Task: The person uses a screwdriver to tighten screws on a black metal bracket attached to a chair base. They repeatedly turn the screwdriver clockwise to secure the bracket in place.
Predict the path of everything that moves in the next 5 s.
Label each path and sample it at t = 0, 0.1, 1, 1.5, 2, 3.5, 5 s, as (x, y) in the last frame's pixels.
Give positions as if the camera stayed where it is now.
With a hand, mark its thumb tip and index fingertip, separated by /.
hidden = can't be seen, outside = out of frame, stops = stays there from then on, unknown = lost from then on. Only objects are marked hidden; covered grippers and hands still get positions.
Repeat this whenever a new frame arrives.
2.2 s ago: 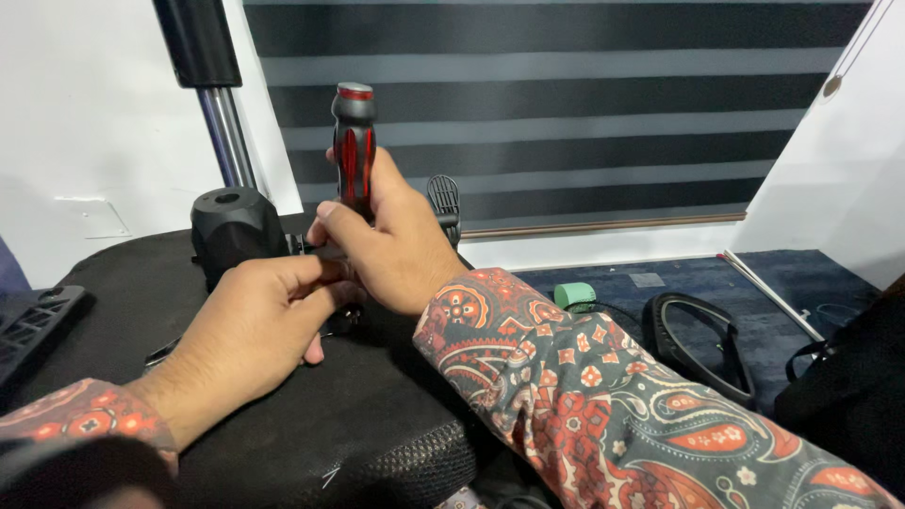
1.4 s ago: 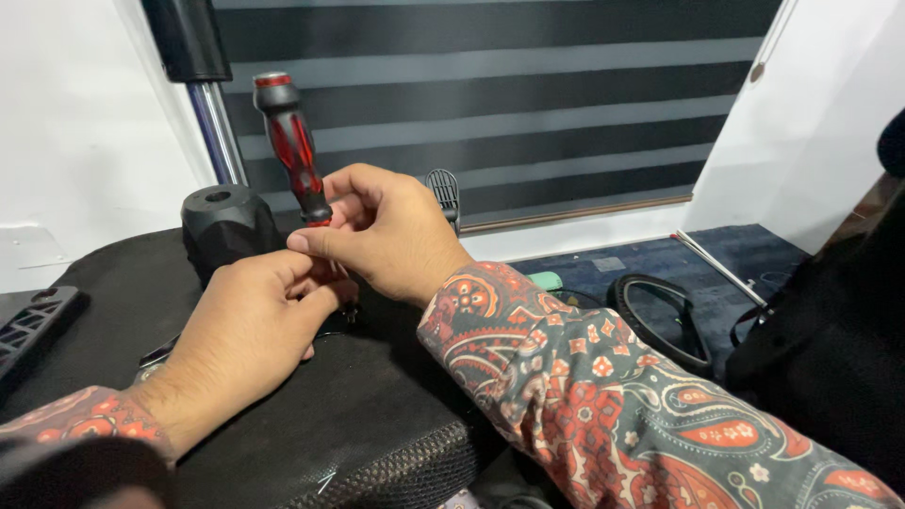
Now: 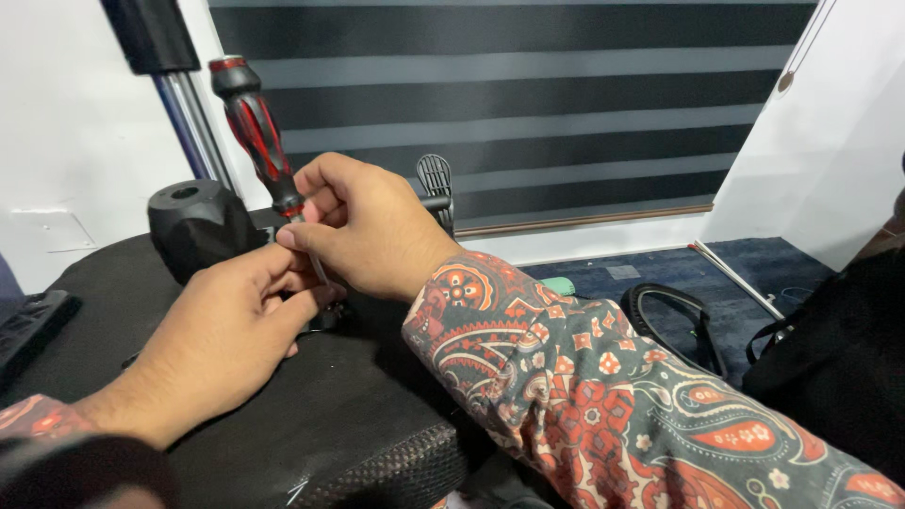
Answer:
left hand: (319, 298)/(321, 301) (318, 297)/(321, 296) (316, 290)/(320, 307) (327, 297)/(317, 303) (330, 310)/(316, 308) (318, 304)/(299, 318) (311, 295)/(313, 306)
right hand: (284, 235)/(297, 196) (283, 235)/(295, 194) (295, 235)/(302, 196) (285, 240)/(304, 206) (292, 251)/(307, 254) (274, 256)/(303, 262) (271, 250)/(293, 259)

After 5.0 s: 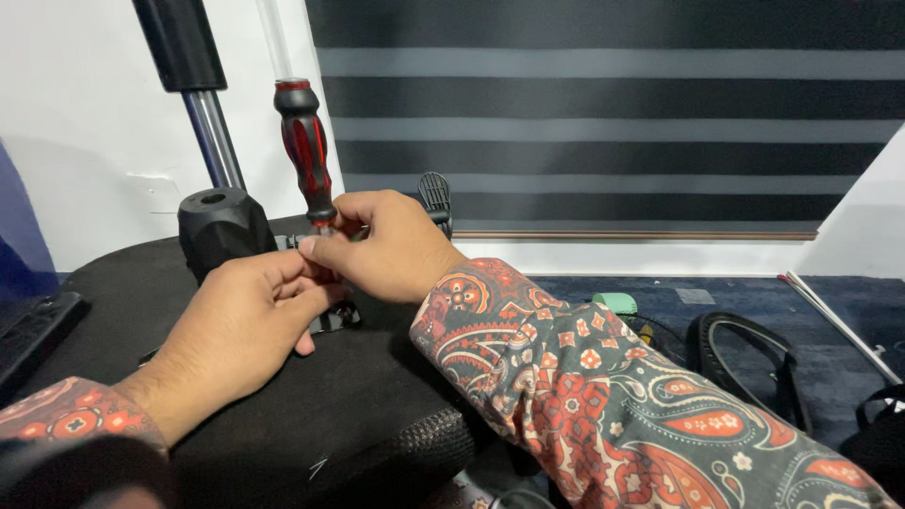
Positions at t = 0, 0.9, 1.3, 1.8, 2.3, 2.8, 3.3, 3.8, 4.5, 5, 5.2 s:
red and black screwdriver: (314, 184) (293, 190) (288, 191) (293, 194) (289, 195) (294, 197) (294, 193) (298, 196) (316, 194) (304, 192) (307, 195)
left hand: (339, 288)/(341, 298) (339, 294)/(327, 303) (338, 301)/(322, 307) (337, 297)/(328, 295) (329, 308)/(316, 312) (332, 292)/(337, 279) (339, 296)/(325, 293) (336, 302)/(323, 299) (335, 295)/(324, 291) (327, 292)/(333, 279) (327, 282)/(318, 281)
right hand: (306, 245)/(326, 255) (306, 245)/(311, 248) (302, 243)/(311, 247) (297, 251)/(308, 250) (296, 254)/(307, 251) (292, 257)/(311, 255) (297, 251)/(307, 246) (293, 253)/(311, 248) (289, 238)/(306, 228) (289, 227)/(300, 223) (287, 235)/(314, 229)

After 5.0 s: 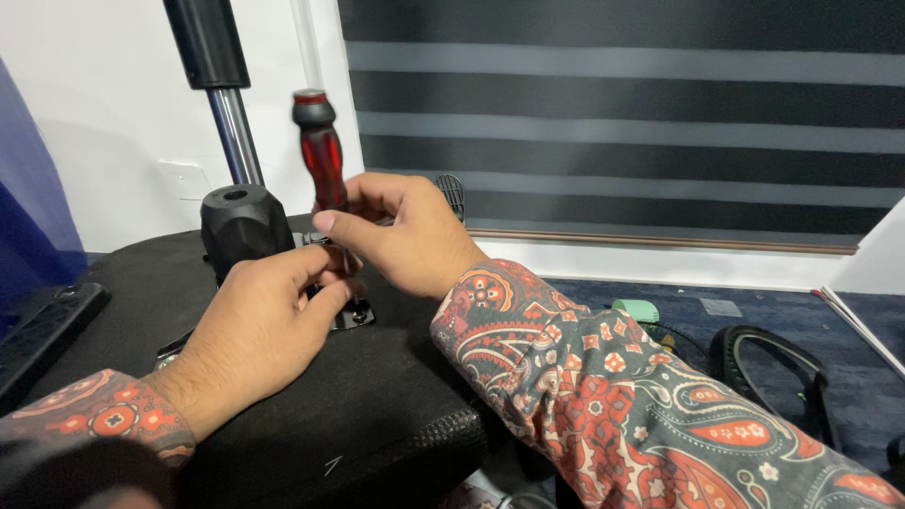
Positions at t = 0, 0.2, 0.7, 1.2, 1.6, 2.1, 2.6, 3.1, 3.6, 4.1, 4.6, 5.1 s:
red and black screwdriver: (330, 188) (332, 191) (331, 191) (332, 192) (318, 190) (323, 192) (333, 193) (342, 188) (358, 185) (341, 189) (348, 185) (352, 186)
left hand: (349, 287)/(354, 274) (349, 277)/(339, 276) (351, 273)/(355, 280) (350, 271)/(354, 266) (348, 272)/(350, 278) (352, 289)/(348, 293) (354, 299)/(345, 310) (359, 298)/(358, 295) (360, 295)/(358, 291) (362, 301)/(351, 303) (356, 297)/(345, 295) (352, 297)/(350, 299)
right hand: (314, 222)/(325, 219) (312, 229)/(337, 225) (317, 223)/(326, 222) (311, 230)/(333, 223) (312, 233)/(326, 224) (314, 229)/(313, 218) (307, 240)/(352, 223) (314, 214)/(321, 197) (332, 208)/(335, 197) (317, 222)/(328, 227) (318, 215)/(329, 227) (325, 214)/(341, 229)

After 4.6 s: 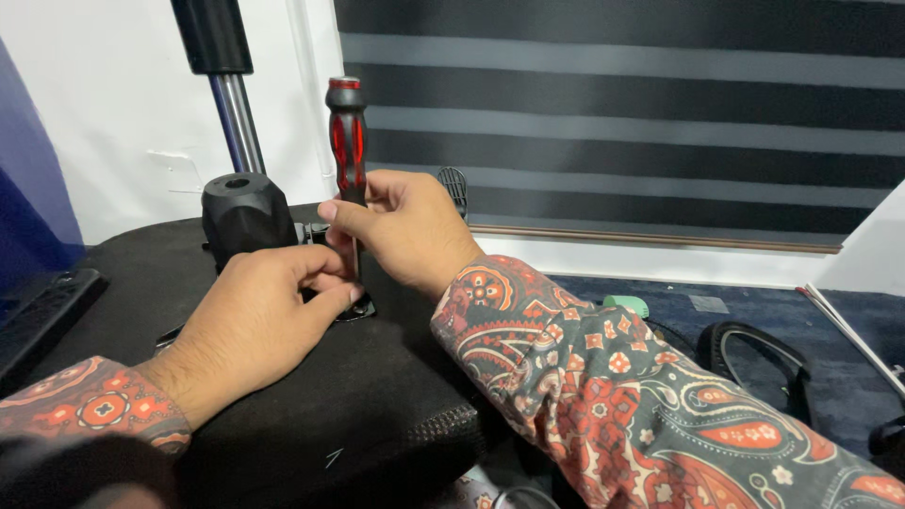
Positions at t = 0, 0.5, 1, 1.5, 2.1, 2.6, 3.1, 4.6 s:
red and black screwdriver: (351, 178) (355, 179) (359, 174) (339, 179) (334, 180) (333, 190) (357, 188) (336, 164)
left hand: (358, 291)/(346, 288) (354, 290)/(351, 293) (361, 298)/(353, 291) (362, 300)/(354, 294) (365, 296)/(361, 288) (372, 304)/(356, 302) (373, 299)/(362, 296) (364, 301)/(359, 294)
right hand: (321, 207)/(331, 220) (328, 207)/(344, 222) (346, 193)/(381, 71) (322, 203)/(332, 64) (312, 206)/(319, 78) (308, 91)/(281, 124) (328, 94)/(330, 131) (268, 110)/(318, 162)

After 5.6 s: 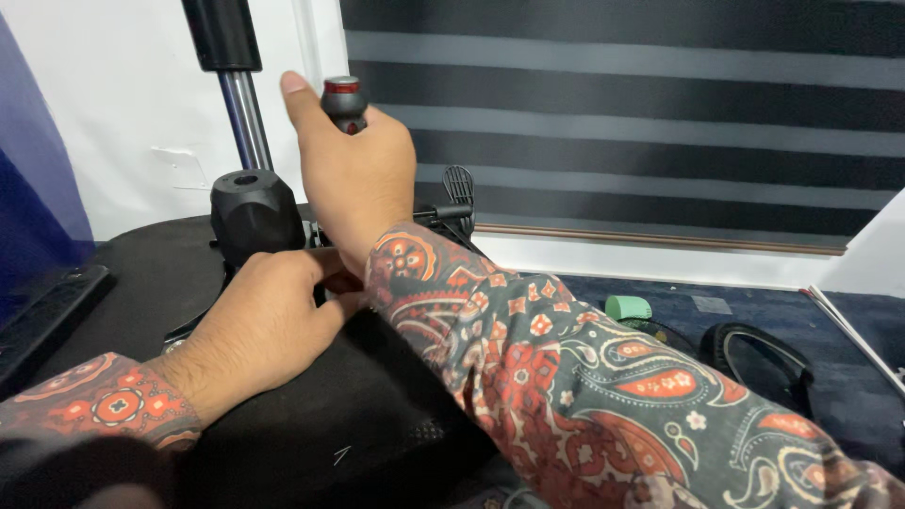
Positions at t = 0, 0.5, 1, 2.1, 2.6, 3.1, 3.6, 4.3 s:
red and black screwdriver: (349, 141) (363, 171) (366, 139) (339, 176) (343, 163) (342, 163) (353, 168) (362, 169)
left hand: (361, 297)/(370, 277) (368, 292)/(370, 269) (360, 277)/(368, 276) (367, 282)/(351, 278) (365, 275)/(344, 276) (360, 282)/(347, 280) (370, 289)/(354, 272) (363, 280)/(371, 274)
right hand: (288, 84)/(308, 151) (305, 111)/(362, 143) (316, 95)/(340, 147) (295, 106)/(308, 132) (294, 155)/(310, 184) (322, 181)/(321, 199) (311, 190)/(329, 205) (323, 182)/(327, 193)

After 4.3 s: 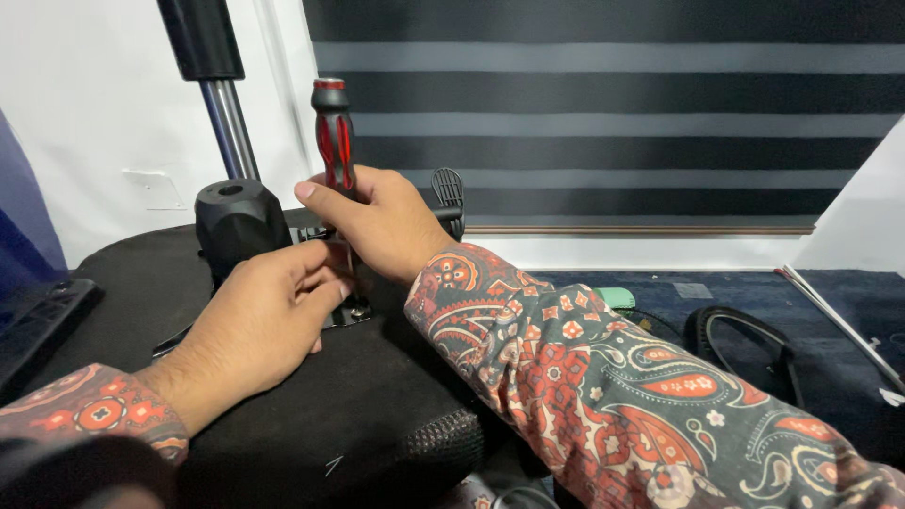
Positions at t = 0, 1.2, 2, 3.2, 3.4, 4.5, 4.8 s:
left hand: (347, 287)/(355, 281) (348, 286)/(347, 283) (347, 292)/(330, 291) (349, 291)/(340, 284) (344, 301)/(335, 293) (353, 309)/(339, 288) (343, 306)/(344, 287)
right hand: (302, 191)/(307, 202) (297, 211)/(314, 207) (311, 198)/(312, 198) (297, 205)/(313, 173) (305, 204)/(320, 154) (313, 181)/(326, 162) (322, 199)/(321, 179)

